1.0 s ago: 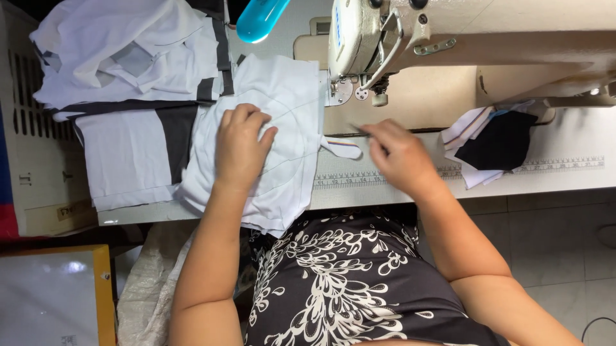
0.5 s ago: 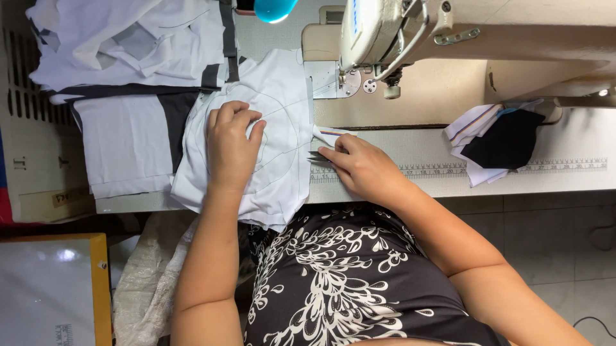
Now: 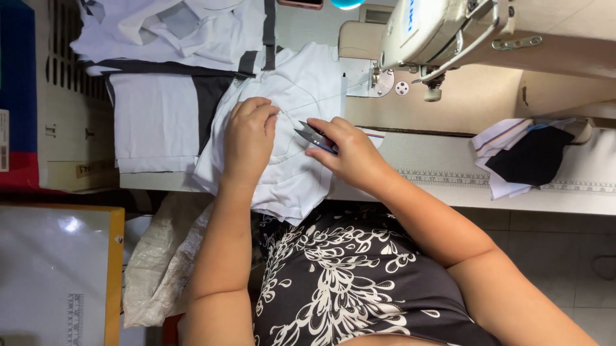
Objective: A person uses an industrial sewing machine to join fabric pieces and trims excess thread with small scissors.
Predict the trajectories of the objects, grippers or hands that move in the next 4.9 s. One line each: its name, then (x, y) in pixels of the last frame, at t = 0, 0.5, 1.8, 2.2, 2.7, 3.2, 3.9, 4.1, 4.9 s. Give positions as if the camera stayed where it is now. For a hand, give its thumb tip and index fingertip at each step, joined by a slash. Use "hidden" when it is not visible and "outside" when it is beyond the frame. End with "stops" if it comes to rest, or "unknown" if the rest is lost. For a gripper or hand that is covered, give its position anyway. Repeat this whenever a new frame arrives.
white and dark grey garment piece: (277, 135) (276, 136) (279, 136) (278, 130) (264, 130) (262, 130) (257, 130) (258, 131) (295, 132)
small dark blue thread snips: (319, 138) (315, 134) (382, 131) (385, 133) (331, 144) (305, 139) (297, 150) (292, 146) (391, 143)
left hand: (272, 115)/(275, 111) (281, 113)/(279, 113) (312, 95)/(300, 59) (316, 112)/(310, 110) (252, 117)/(254, 99) (236, 124)/(256, 110) (237, 124)/(262, 110) (239, 122)/(266, 109) (257, 126)/(307, 121)
right hand: (314, 148)/(309, 123) (309, 140)/(309, 119) (370, 137)/(372, 114) (374, 133)/(377, 111) (326, 151)/(322, 133) (308, 141)/(296, 131) (298, 150)/(287, 140) (294, 145)/(283, 135) (380, 145)/(381, 123)

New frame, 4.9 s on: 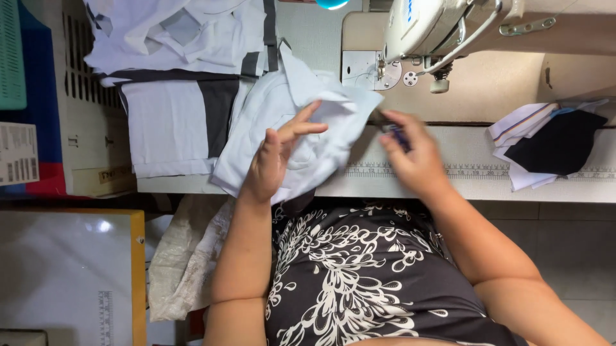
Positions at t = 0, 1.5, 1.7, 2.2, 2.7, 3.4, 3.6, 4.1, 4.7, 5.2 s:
white and dark grey garment piece: (294, 130) (340, 190) (359, 175) (346, 142) (346, 141) (342, 140) stops
small dark blue thread snips: (397, 135) (493, 121) (493, 121) (493, 121) (493, 113) (407, 141) (380, 128) (377, 123) (499, 121) (425, 136)
left hand: (255, 126)/(306, 117) (253, 211)/(254, 203) (263, 131)/(267, 114) (346, 139)/(347, 105) (364, 115)/(365, 111) (349, 100)/(349, 98) (346, 98)/(349, 97) (347, 97)/(351, 96) (381, 121)/(393, 111) (377, 101)/(377, 99)
right hand: (385, 137)/(385, 114) (426, 166)/(415, 155) (435, 145)/(430, 130) (368, 155)/(369, 125) (481, 115)/(497, 96) (392, 138)/(388, 113) (366, 132)/(366, 112) (368, 126)/(368, 112) (477, 120)/(488, 101) (405, 138)/(405, 122)

